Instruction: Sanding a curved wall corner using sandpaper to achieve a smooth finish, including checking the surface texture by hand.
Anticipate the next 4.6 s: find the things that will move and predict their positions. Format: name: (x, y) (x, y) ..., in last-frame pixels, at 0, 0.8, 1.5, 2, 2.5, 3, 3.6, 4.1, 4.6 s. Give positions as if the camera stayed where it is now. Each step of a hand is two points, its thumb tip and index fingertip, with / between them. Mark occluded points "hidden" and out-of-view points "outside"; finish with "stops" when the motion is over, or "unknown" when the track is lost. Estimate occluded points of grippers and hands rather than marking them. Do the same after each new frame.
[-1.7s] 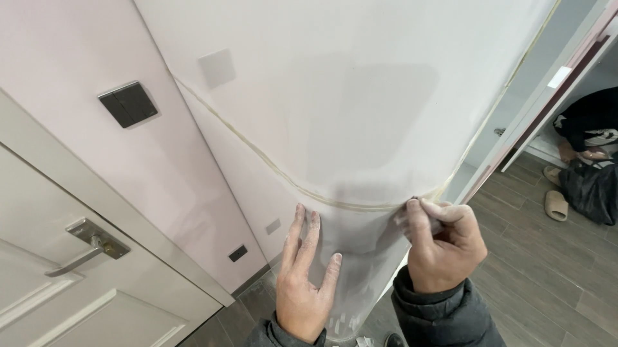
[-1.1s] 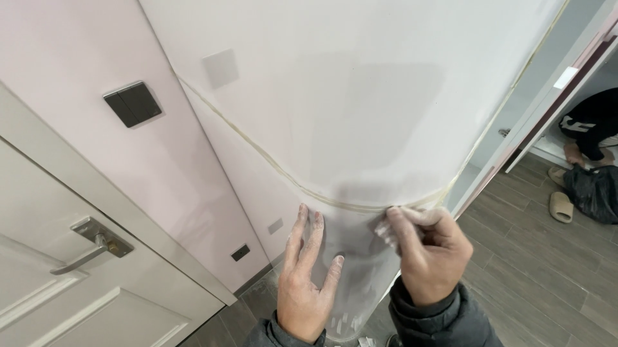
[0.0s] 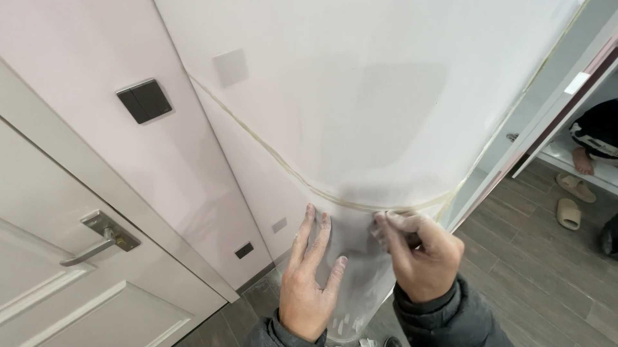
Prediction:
folded dusty sandpaper piece: (382, 231) (389, 227) (390, 224) (392, 224) (458, 218) (420, 225) (384, 225) (344, 221) (371, 226)
left hand: (341, 256)/(328, 216) (340, 256)/(327, 216) (339, 254)/(327, 216) (338, 253)/(327, 216) (410, 249)/(411, 209) (346, 245)/(367, 221) (341, 244)/(334, 209) (344, 233)/(322, 192) (313, 222)/(293, 175)
right hand: (378, 220)/(384, 228) (390, 214)/(396, 226) (393, 211)/(397, 222) (391, 214)/(395, 220) (464, 213)/(486, 204) (429, 216)/(443, 212) (396, 213)/(398, 224) (351, 212)/(354, 224) (386, 211)/(381, 231)

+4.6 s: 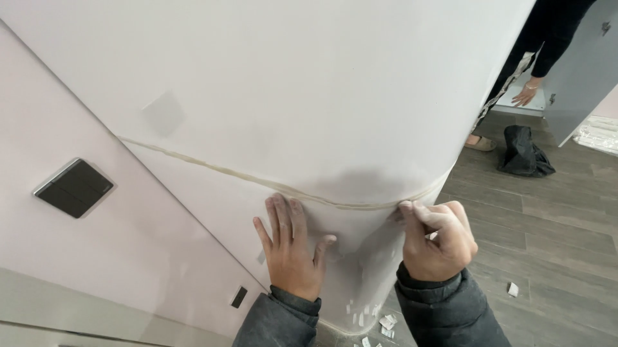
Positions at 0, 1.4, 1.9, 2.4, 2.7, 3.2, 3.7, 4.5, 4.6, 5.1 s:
folded dusty sandpaper piece: (403, 217) (435, 193) (429, 200) (416, 213) (423, 205) (398, 220) (411, 211) (428, 202) (398, 218) (426, 205)
right hand: (409, 198)/(415, 218) (448, 175)/(451, 191) (437, 184)/(443, 203) (419, 198)/(429, 216) (433, 188)/(441, 210) (403, 204)/(413, 219) (417, 197)/(426, 220) (441, 185)/(447, 202) (406, 202)/(417, 227) (437, 187)/(442, 204)

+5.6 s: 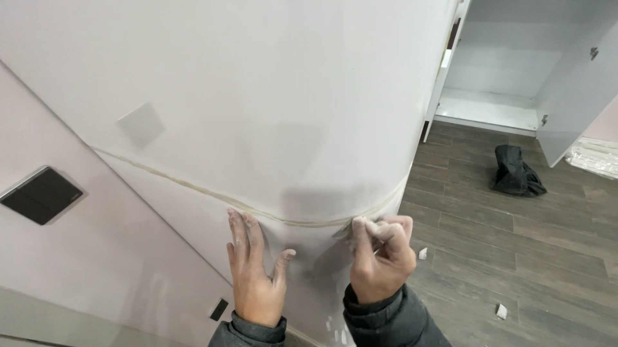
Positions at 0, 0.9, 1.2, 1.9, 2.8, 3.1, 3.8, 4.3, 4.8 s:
folded dusty sandpaper piece: (351, 235) (379, 220) (380, 220) (568, 213) (536, 227) (524, 218) (512, 229) (456, 223) (406, 243)
left hand: (291, 250)/(249, 215) (292, 247)/(243, 217) (342, 275)/(295, 231) (583, 215)/(573, 203) (527, 213)/(529, 202) (519, 215)/(524, 207) (511, 218)/(504, 213) (454, 222)/(455, 224) (398, 252)/(390, 239)
right hand: (359, 220)/(367, 239) (390, 201)/(390, 215) (395, 195)/(397, 215) (554, 214)/(572, 183) (534, 225)/(525, 198) (527, 216)/(520, 214) (508, 218)/(504, 216) (453, 226)/(453, 224) (418, 231)/(412, 228)

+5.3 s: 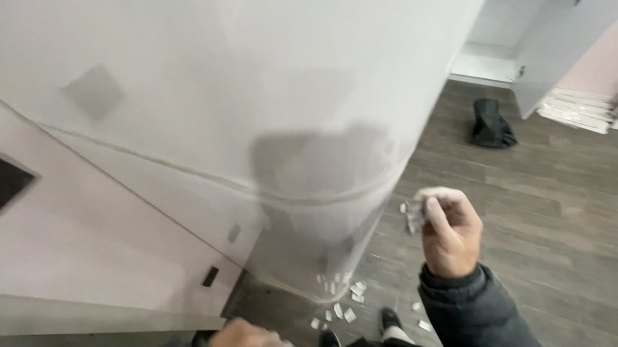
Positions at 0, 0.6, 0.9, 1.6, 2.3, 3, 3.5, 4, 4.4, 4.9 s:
folded dusty sandpaper piece: (416, 214) (415, 246) (413, 243) (409, 184) (404, 179) (403, 181) (406, 177) (412, 167) (412, 180) (419, 181)
right hand: (433, 209)/(428, 207) (430, 233)/(426, 230) (423, 224)/(417, 227) (414, 170)/(422, 169) (411, 165)/(414, 159) (402, 186)/(412, 172) (401, 179)/(410, 166) (410, 170)/(412, 163) (404, 179)/(408, 173) (411, 179)/(407, 183)

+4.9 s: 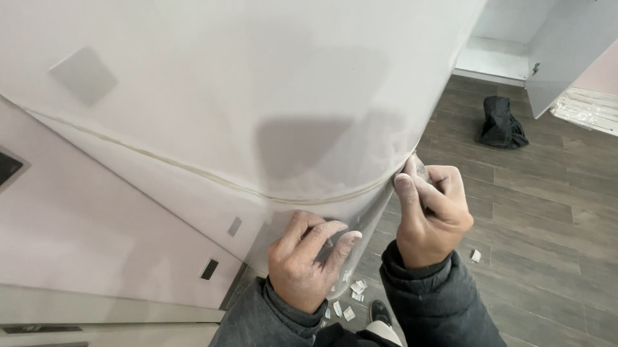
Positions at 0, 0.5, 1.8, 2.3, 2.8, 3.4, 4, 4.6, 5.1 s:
folded dusty sandpaper piece: (417, 169) (393, 178) hidden (413, 158) (425, 131) (425, 148) (429, 127) (457, 214) (461, 252)
left hand: (357, 235)/(344, 229) (354, 235)/(341, 229) (357, 234)/(345, 229) (359, 236)/(347, 229) (360, 238)/(348, 231) (370, 245)/(356, 235) (355, 250)/(346, 240) (458, 245)/(436, 208) (458, 241)/(450, 228)
right hand: (408, 166)/(404, 170) (399, 172)/(395, 174) (412, 149)/(395, 164) (414, 153)/(398, 168) (420, 138)/(401, 151) (419, 148)/(403, 158) (424, 144)/(413, 127) (457, 225)/(499, 167) (470, 261)/(464, 251)

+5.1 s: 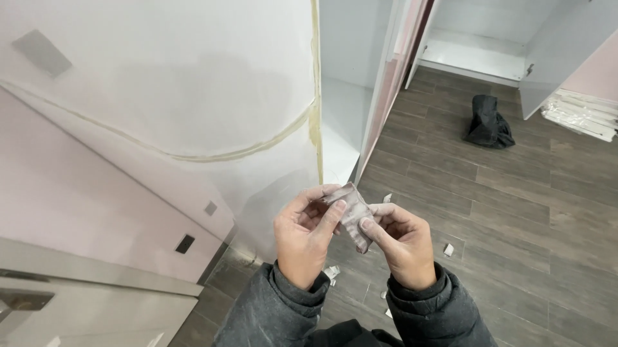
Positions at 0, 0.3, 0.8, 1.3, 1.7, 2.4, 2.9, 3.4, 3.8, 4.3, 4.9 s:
folded dusty sandpaper piece: (352, 214) (343, 220) (335, 111) (304, 127) (271, 182) (254, 206) (274, 202) (332, 129) (318, 115) (322, 109) (303, 134)
left hand: (343, 202)/(342, 191) (334, 202)/(334, 197) (261, 190)/(259, 179) (229, 191)/(230, 181) (233, 215)/(244, 186) (241, 195)/(244, 203) (247, 200)/(249, 186) (224, 198)/(230, 184) (218, 192)/(224, 185) (227, 190)/(231, 182) (238, 195)/(236, 182)
right hand: (364, 224)/(361, 215) (345, 216)/(340, 208) (330, 128)/(332, 121) (295, 143)/(299, 133) (285, 205)/(283, 202) (262, 210)/(260, 218) (293, 216)/(287, 201) (333, 126)/(331, 121) (315, 117)/(318, 123) (319, 112)/(321, 130) (305, 125)/(304, 144)

